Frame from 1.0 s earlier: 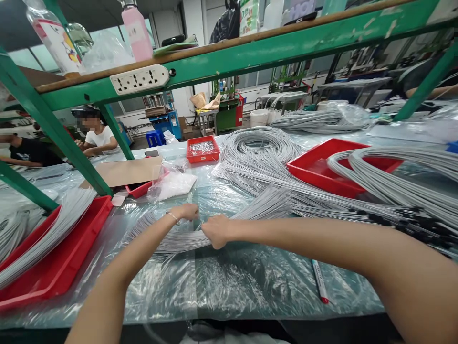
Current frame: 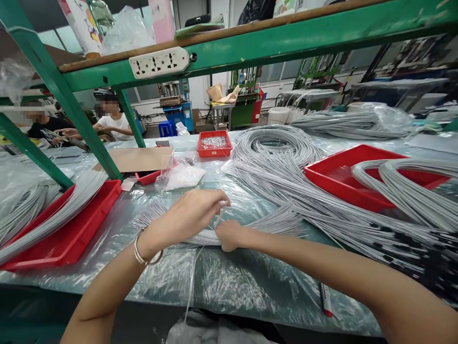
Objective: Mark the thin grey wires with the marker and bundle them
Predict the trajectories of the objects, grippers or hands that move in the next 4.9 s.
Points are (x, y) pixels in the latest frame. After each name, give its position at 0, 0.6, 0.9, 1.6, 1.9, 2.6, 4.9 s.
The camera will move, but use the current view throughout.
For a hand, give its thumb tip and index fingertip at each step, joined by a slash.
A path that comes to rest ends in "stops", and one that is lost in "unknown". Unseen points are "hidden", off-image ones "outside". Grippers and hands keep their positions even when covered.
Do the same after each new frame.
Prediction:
clear plastic tying strip: (215, 223) (202, 220) (209, 224) (194, 227) (196, 230) (204, 236) (206, 238)
left hand: (222, 204)/(226, 207) (202, 202)/(205, 199) (188, 283)/(176, 264) (194, 164)/(192, 150) (193, 230)/(191, 220) (196, 228)/(195, 224) (177, 323)/(184, 267)
right hand: (228, 246)/(222, 237) (208, 223)/(210, 230) (209, 198)/(207, 211) (187, 238)/(190, 254) (190, 225)/(195, 245) (206, 232)/(202, 234) (204, 222)/(204, 224)

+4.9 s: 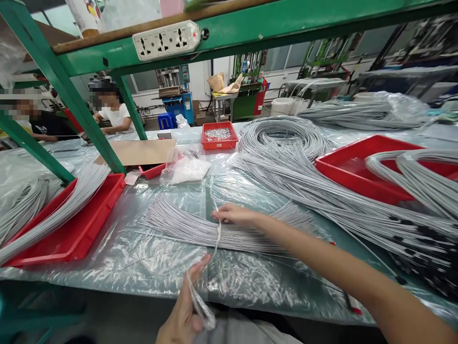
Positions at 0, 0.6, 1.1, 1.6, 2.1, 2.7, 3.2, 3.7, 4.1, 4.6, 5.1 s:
clear plastic tying strip: (218, 232) (220, 231) (218, 232) (219, 232) (219, 231) (217, 212) (218, 239) (219, 242) (209, 231) (199, 222) (213, 212)
left hand: (198, 321)/(199, 262) (233, 249)/(236, 254) (201, 265)/(206, 276) (206, 250)/(207, 253) (216, 253)/(220, 252) (218, 218)/(221, 224) (220, 273)/(224, 281) (208, 278)/(214, 287) (221, 228)/(221, 236) (186, 218)/(188, 218) (220, 217)/(212, 199)
right hand: (214, 216)/(214, 218) (218, 201)/(217, 211) (214, 196)/(215, 201) (218, 198)/(220, 205) (221, 200)/(220, 205) (209, 196)/(211, 201) (212, 190)/(213, 196) unknown

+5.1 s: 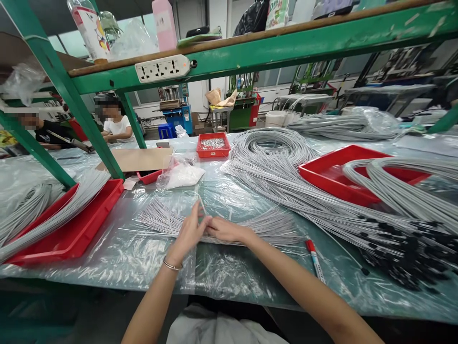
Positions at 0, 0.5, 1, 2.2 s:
clear plastic tying strip: (203, 212) (208, 218) (209, 225) (210, 229)
left hand: (209, 216)/(202, 201) (207, 227)/(206, 219) (209, 228)/(211, 225) (212, 223)/(201, 232)
right hand: (204, 230)/(211, 235) (206, 222)/(215, 230) (216, 228)/(212, 221) (210, 236)/(214, 243)

